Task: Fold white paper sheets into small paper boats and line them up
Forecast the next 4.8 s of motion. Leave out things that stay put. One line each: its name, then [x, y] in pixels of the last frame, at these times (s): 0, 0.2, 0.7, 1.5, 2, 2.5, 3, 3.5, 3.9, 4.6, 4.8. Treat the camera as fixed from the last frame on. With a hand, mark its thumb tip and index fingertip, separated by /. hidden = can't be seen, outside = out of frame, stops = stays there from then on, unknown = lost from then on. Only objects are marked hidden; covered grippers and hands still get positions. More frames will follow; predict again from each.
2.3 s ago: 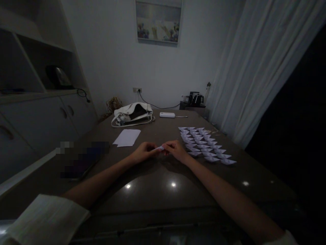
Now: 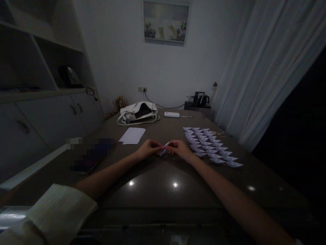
right hand: [165, 148]/[165, 148] [165, 147]/[165, 148] [165, 147]/[165, 148] [164, 149]/[164, 149] [164, 148]/[166, 147] [165, 147]/[164, 144] [167, 146]/[165, 147] [165, 150]/[164, 149] [164, 150]/[163, 150] [168, 143]/[168, 142] [167, 143]/[168, 144]

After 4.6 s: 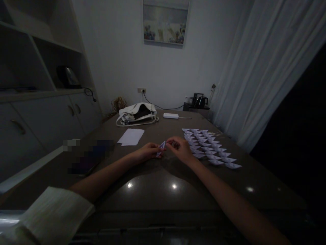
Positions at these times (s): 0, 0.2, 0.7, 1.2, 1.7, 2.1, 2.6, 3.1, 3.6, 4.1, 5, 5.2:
small white paper boat: [161, 148] [161, 148] [162, 148] [164, 149] [164, 149] [163, 147] [164, 147] [163, 147] [163, 148] [164, 150] [164, 144] [169, 150]
left hand: [164, 150]/[165, 151] [164, 148]/[165, 150] [163, 146]/[163, 149] [165, 148]/[164, 150] [165, 149]/[164, 151] [163, 146]/[164, 147] [162, 146]/[164, 148] [163, 146]/[164, 148] [163, 147]/[164, 149] [164, 149]/[164, 149] [162, 146]/[162, 144] [166, 153]/[166, 151]
right hand: [167, 144]/[167, 143] [166, 145]/[167, 145] [163, 149]/[163, 150] [166, 149]/[165, 151] [166, 150]/[165, 151] [165, 147]/[165, 149] [166, 146]/[166, 150] [165, 148]/[164, 146] [167, 143]/[167, 143] [169, 143]/[169, 145] [171, 141]/[171, 145] [155, 168]/[155, 169]

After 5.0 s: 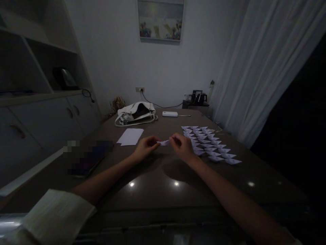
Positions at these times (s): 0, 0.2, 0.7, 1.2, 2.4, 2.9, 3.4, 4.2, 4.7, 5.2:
small white paper boat: [164, 143] [169, 148] [197, 159] [201, 156] stops
left hand: [161, 145]/[161, 143] [166, 151]/[166, 149] [190, 159]/[191, 160] [194, 157]/[196, 158] [204, 165]/[204, 156] [202, 160]/[202, 156] [190, 151]/[189, 147] [131, 145]/[134, 134] [133, 142]/[137, 138] unknown
right hand: [170, 139]/[170, 143] [154, 166]/[155, 168] [148, 194]/[148, 188] [148, 198]/[148, 190] [148, 197]/[147, 189] [148, 197]/[147, 190] [149, 193]/[149, 187] [163, 151]/[165, 155] stops

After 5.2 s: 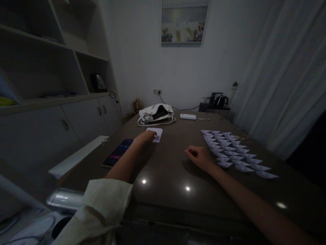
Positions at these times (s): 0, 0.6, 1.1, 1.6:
white paper sheet: [155, 134] [157, 133] [186, 145] [185, 142]
right hand: [186, 151]/[189, 156] [185, 150]/[185, 153] [188, 148]/[185, 143] [189, 145]/[188, 148]

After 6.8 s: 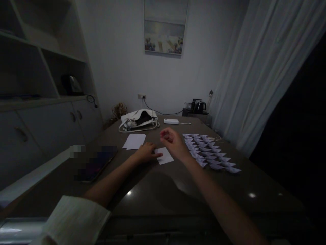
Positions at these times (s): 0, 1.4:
right hand: [163, 140]/[161, 135] [172, 139]/[174, 138]

